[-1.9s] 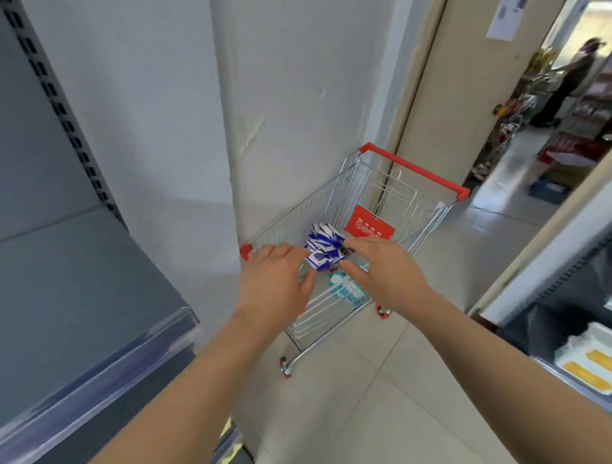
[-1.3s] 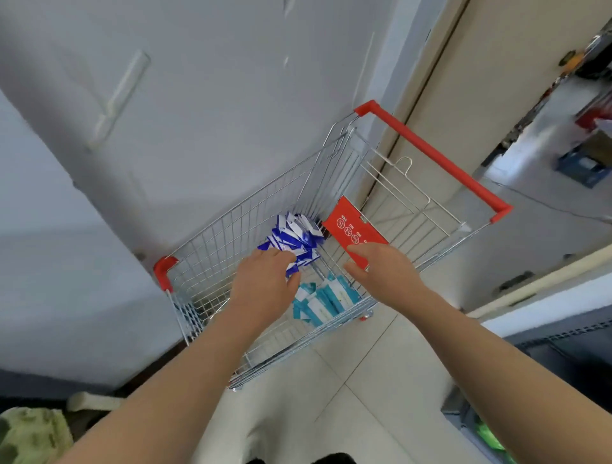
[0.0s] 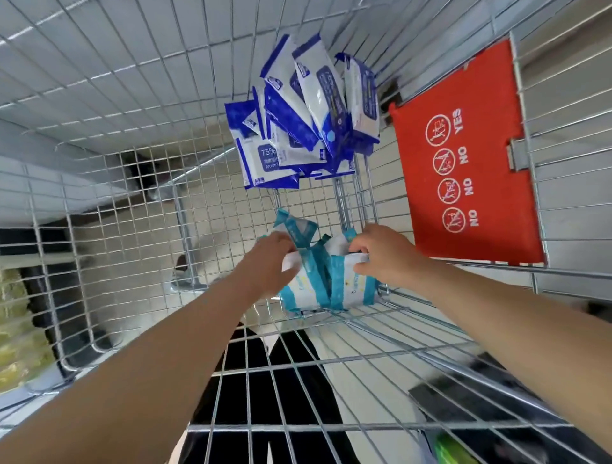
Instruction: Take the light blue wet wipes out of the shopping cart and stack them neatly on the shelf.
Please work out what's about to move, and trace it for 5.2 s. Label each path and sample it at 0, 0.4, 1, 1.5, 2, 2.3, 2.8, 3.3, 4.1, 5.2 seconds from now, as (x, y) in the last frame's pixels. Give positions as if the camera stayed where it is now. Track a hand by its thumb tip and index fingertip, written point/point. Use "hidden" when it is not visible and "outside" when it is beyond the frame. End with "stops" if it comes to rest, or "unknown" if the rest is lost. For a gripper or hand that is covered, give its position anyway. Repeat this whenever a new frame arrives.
light blue wet wipes pack: (304, 282) (283, 279) (94, 235) hidden hidden hidden hidden hidden hidden hidden
light blue wet wipes pack: (352, 280) (343, 276) (275, 182) hidden hidden hidden hidden hidden hidden hidden
left hand: (297, 264)/(297, 252) (269, 265)/(269, 247) (79, 217)/(69, 219) unknown
right hand: (355, 263)/(348, 251) (347, 250)/(344, 249) (302, 137)/(300, 131) unknown

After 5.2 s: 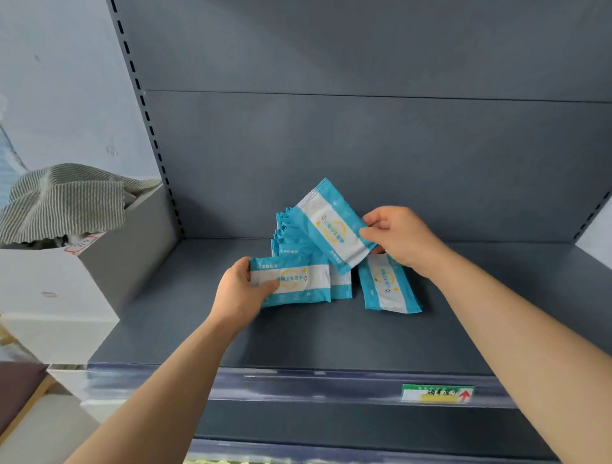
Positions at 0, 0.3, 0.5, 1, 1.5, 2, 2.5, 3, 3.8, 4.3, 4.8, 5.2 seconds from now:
light blue wet wipes pack: (291, 279) (280, 275) (275, 270) (297, 258) hidden hidden hidden hidden hidden hidden hidden hidden
light blue wet wipes pack: (331, 226) (321, 262) (311, 262) (316, 278) (311, 273) (296, 279) hidden hidden hidden hidden hidden hidden
bunch of light blue wet wipes packs: (387, 284) (387, 284) (387, 284) (387, 284) (387, 283) (366, 277) (317, 279) (302, 303) (307, 301) (308, 302) (324, 314) (324, 314)
left hand: (277, 277)/(266, 271) (277, 268)/(272, 267) (303, 286)/(278, 261) (309, 299)/(283, 269) (299, 285)/(279, 257) (283, 277)/(258, 254) (291, 295)/(276, 268) (291, 296)/(282, 287) (300, 302)/(286, 264) (300, 302)/(294, 268) (343, 266)/(335, 241) (575, 337)/(559, 318)
right hand: (361, 232)/(357, 224) (347, 276)/(344, 242) (326, 280)/(334, 248) (343, 274)/(343, 274) (377, 292)/(395, 287) (377, 282)/(375, 269) (346, 270)/(343, 261) (346, 275)/(323, 272) (326, 298)/(335, 259) (322, 297)/(327, 252) (390, 282)/(395, 256) outside

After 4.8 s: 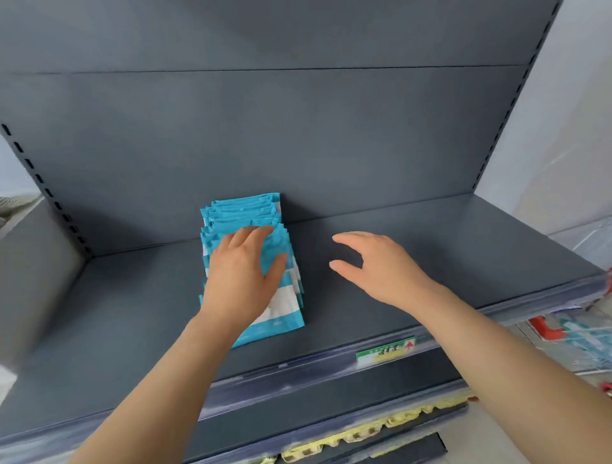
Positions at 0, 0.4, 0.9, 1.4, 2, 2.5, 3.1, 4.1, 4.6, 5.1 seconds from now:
bunch of light blue wet wipes packs: hidden hidden hidden (590, 335) (590, 335) (590, 335) (569, 324) (586, 334) (592, 284) outside
bunch of light blue wet wipes packs: hidden hidden hidden outside outside outside (608, 345) outside outside outside
left hand: (282, 253)/(270, 229) (486, 273)/(472, 260) outside outside (605, 296)/(593, 293) (587, 335)/(565, 324) (562, 322)/(552, 324) (582, 335)/(564, 329) (591, 289)/(581, 286) outside
right hand: (331, 259)/(331, 233) (524, 266)/(518, 246) outside outside outside outside/(601, 326) (606, 337)/(599, 336) outside outside outside

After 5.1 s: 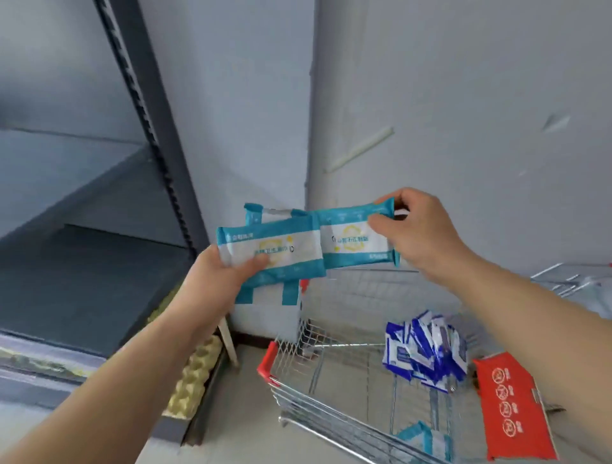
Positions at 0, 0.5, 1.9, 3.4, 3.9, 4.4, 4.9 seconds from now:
bunch of light blue wet wipes packs: (272, 253) outside outside outside outside outside outside
bunch of light blue wet wipes packs: (355, 236) outside outside outside outside outside outside
left hand: (267, 257)/(269, 246) outside outside outside outside outside outside
right hand: (373, 217)/(373, 207) outside outside outside outside outside outside

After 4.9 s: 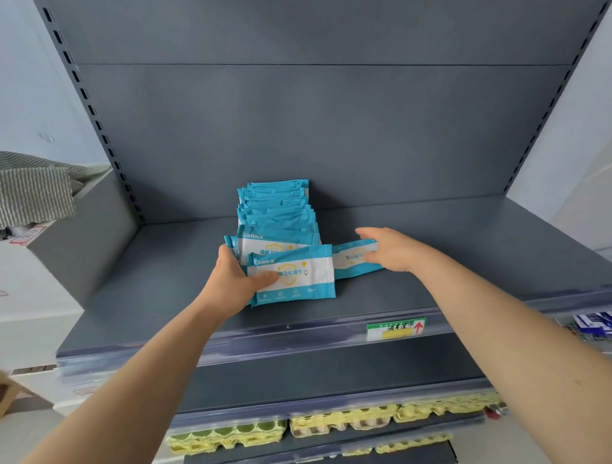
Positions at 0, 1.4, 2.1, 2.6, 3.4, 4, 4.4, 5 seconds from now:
bunch of light blue wet wipes packs: (263, 249) (277, 256) (277, 256) (277, 256) hidden hidden hidden hidden
bunch of light blue wet wipes packs: (293, 275) (288, 285) (287, 291) (288, 295) (294, 291) stops
left hand: (275, 271)/(250, 258) (278, 278)/(264, 267) (276, 288)/(256, 242) (283, 307)/(250, 236) (294, 261)/(283, 239) outside outside outside
right hand: (362, 254)/(356, 227) (300, 299)/(304, 257) (302, 299)/(305, 219) (296, 305)/(299, 225) (336, 269)/(349, 226) outside outside outside

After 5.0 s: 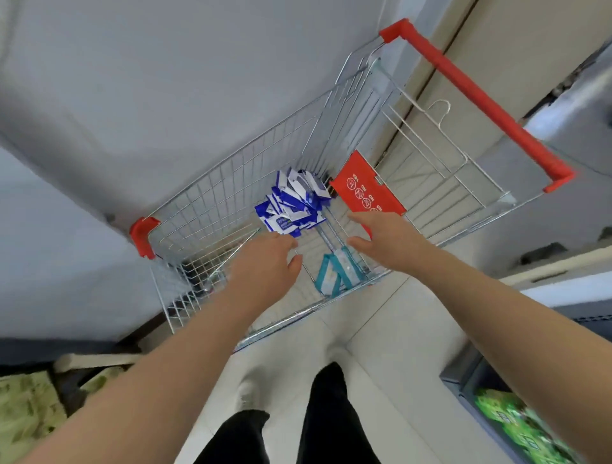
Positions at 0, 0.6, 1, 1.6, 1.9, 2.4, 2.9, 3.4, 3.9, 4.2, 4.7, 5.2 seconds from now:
light blue wet wipes pack: (329, 276) (329, 276) (331, 276) (315, 272) (302, 261) (275, 239) outside hidden hidden hidden hidden hidden
light blue wet wipes pack: (348, 267) (348, 267) (347, 265) (349, 274) (334, 257) (316, 216) (69, 410) hidden hidden hidden hidden hidden
left hand: (301, 249)/(295, 237) (319, 257)/(313, 255) (329, 273)/(323, 268) (310, 272)/(308, 269) (295, 260)/(291, 251) (258, 229)/(258, 232) unknown
right hand: (344, 236)/(344, 210) (341, 244)/(335, 232) (341, 251)/(338, 246) (342, 263)/(336, 258) (330, 249)/(328, 244) (315, 207)/(304, 198) outside unknown

